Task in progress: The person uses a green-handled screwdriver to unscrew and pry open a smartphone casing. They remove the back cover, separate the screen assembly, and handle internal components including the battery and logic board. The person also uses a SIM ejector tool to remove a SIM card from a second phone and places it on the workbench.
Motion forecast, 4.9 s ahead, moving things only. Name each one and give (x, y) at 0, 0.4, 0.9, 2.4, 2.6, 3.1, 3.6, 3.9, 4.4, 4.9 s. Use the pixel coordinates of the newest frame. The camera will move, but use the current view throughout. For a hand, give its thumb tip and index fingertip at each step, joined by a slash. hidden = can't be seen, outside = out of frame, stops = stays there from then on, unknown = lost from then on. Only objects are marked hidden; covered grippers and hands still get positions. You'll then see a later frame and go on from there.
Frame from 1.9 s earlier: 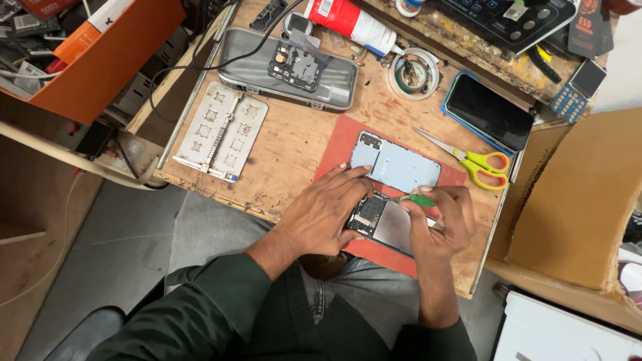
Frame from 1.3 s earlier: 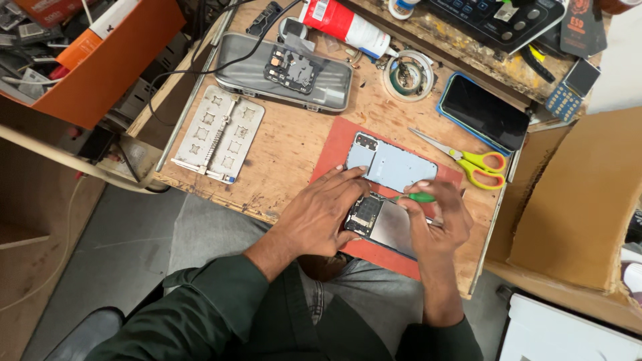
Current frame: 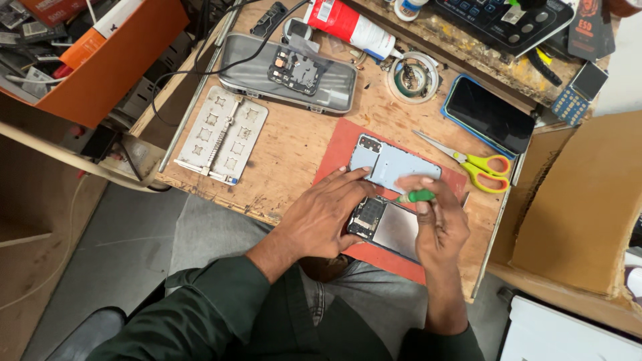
green-handled screwdriver: (413, 197) (415, 198) (418, 197) (464, 207) (476, 212) (441, 215) (424, 217) (424, 217) (424, 218) (405, 222)
opened smartphone body: (387, 227) (394, 225) (399, 227) (404, 230) (401, 228) (401, 228) (401, 228) (401, 228) (401, 228) (394, 229)
left hand: (360, 242)/(376, 193) (364, 222)/(373, 187) (380, 210)/(386, 197) (382, 200)/(384, 194) (373, 197)/(385, 188) (381, 176)/(387, 170) (381, 182)/(381, 175) (378, 188)/(372, 183) (374, 194)/(376, 190) (372, 200)/(376, 191)
right hand: (419, 202)/(425, 183) (420, 205)/(423, 187) (421, 194)/(433, 180) (466, 211)/(506, 192) (478, 216)/(517, 201) (445, 218)/(473, 195) (423, 220)/(446, 198) (423, 220)/(443, 197) (422, 220)/(444, 199) (400, 219)/(416, 211)

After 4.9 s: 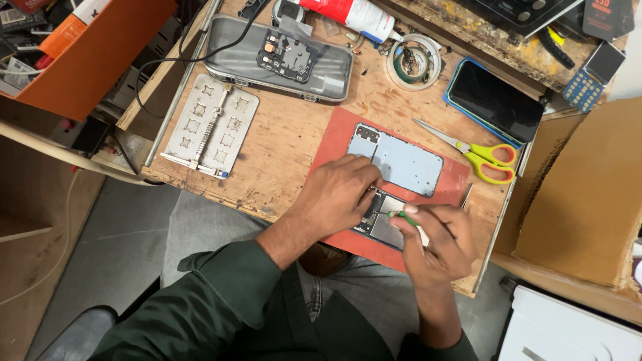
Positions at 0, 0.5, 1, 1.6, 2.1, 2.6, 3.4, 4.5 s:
green-handled screwdriver: (401, 216) (404, 214) (401, 209) (402, 206) (402, 205) (402, 210) (405, 208) (456, 240)
left hand: (368, 192)/(372, 184) (368, 200)/(376, 189) (362, 208)/(373, 201) (360, 205)/(383, 191) (357, 204)/(377, 194) (366, 212)/(371, 205) (376, 211)/(373, 206) (387, 184)/(381, 178)
right hand: (397, 213)/(413, 204) (396, 205)/(414, 195) (406, 212)/(406, 200) (397, 211)/(414, 193) (406, 217)/(413, 197) (404, 206)/(413, 201) (416, 211)/(416, 193) (459, 236)/(499, 236)

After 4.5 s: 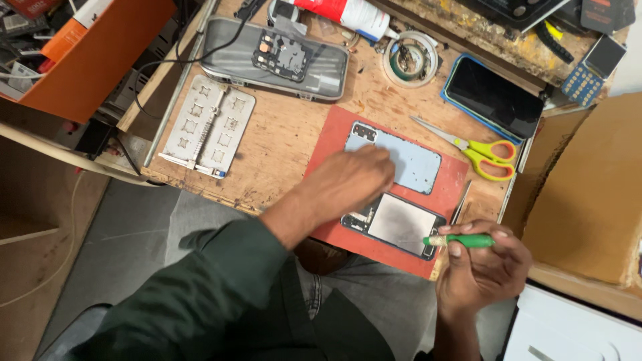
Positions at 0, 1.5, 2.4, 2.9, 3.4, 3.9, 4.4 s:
green-handled screwdriver: (451, 241) (391, 235) (389, 231) (391, 230) (391, 246) (383, 235) (379, 240)
left hand: (383, 186)/(377, 180) (349, 240)/(370, 184) (347, 240)/(369, 186) (348, 240)/(369, 186) (348, 240)/(369, 189) stops
right hand: (455, 237)/(495, 237) (384, 237)/(411, 225) (394, 232)/(400, 211) (395, 236)/(405, 215) (387, 241)/(384, 224) (383, 239)/(393, 223) (386, 236)/(384, 227)

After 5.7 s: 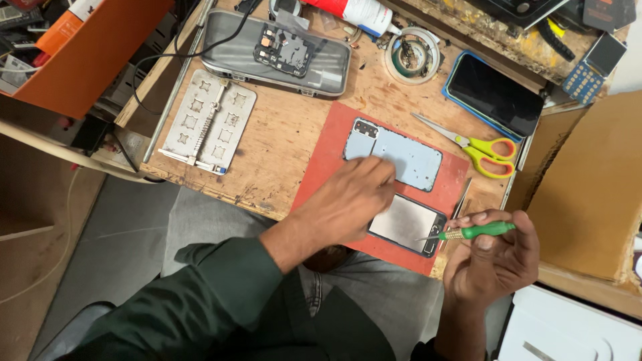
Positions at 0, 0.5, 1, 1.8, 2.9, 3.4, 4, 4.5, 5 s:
green-handled screwdriver: (468, 233) (459, 228) (405, 171) (384, 176) (383, 182) (389, 176) (382, 170) (376, 176) (360, 155)
opened smartphone body: (397, 221) (397, 221) (397, 221) (382, 215) (381, 214) (379, 215) (377, 217) (378, 215) (389, 225)
left hand: (364, 206)/(376, 199) (383, 162)/(390, 154) (345, 195)/(358, 175) (348, 220)/(358, 175) (350, 217)/(356, 178) (348, 218)/(355, 177) (347, 220)/(354, 177) (347, 217)/(354, 176) (345, 212)/(353, 181)
right hand: (483, 238)/(513, 218) (471, 231)/(503, 211) (405, 167)/(436, 149) (389, 169)/(391, 152) (377, 181)/(384, 172) (373, 170)/(390, 161) (364, 171)/(382, 153) (373, 180)/(374, 161) (369, 188)/(355, 179)

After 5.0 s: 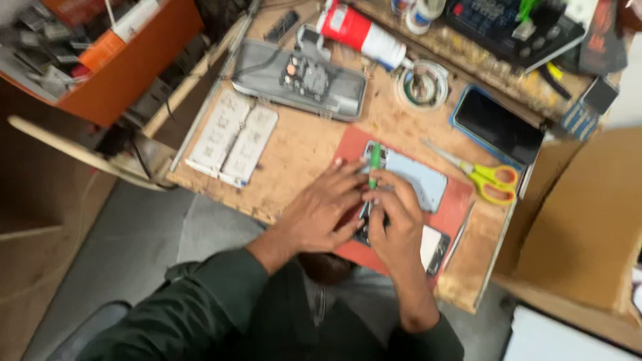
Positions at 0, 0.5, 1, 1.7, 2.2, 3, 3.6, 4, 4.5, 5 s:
green-handled screwdriver: (374, 170) (408, 174) (419, 177) (405, 187) (394, 193) (401, 201) (392, 197) (402, 194) (404, 194) (410, 193)
opened smartphone body: (399, 239) (393, 229) stops
left hand: (358, 224)/(366, 194) (358, 224)/(370, 187) (360, 231)/(370, 194) (360, 231)/(367, 194) (361, 232)/(368, 193) (362, 230)/(368, 193) (361, 230)/(369, 193) (359, 203)/(365, 186) (374, 199)/(361, 200) (370, 202)/(369, 195)
right hand: (382, 202)/(369, 193) (393, 191)/(454, 155) (394, 183)/(471, 154) (385, 191)/(422, 173) (400, 190)/(401, 182) (397, 193)/(402, 182) (392, 201)/(396, 186) (406, 196)/(410, 174) (406, 199)/(416, 176) (396, 196)/(436, 174)

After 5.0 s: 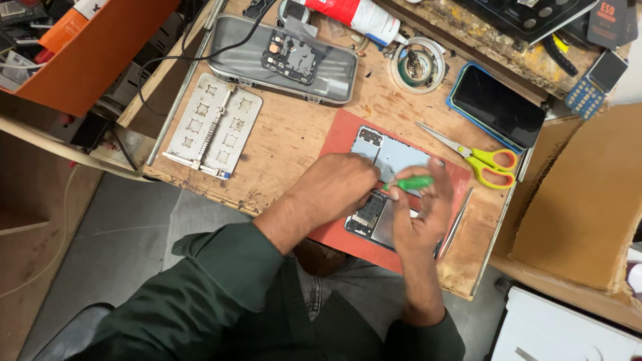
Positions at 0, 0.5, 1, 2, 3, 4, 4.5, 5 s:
green-handled screwdriver: (406, 183) (402, 203) (398, 203) (377, 208) (380, 212) (374, 220) (380, 220) (380, 219)
opened smartphone body: (387, 223) (390, 225) (390, 225) (390, 225) (403, 237) stops
left hand: (365, 193)/(364, 186) (356, 195)/(367, 183) (359, 179)/(366, 170) (366, 176)/(362, 162) (345, 220)/(353, 208) stops
right hand: (392, 187)/(434, 163) (394, 203)/(449, 176) (387, 205)/(433, 178) (376, 213)/(380, 195) (386, 215)/(389, 199) (361, 234)/(377, 213) (367, 232)/(387, 204) (366, 214)/(385, 202)

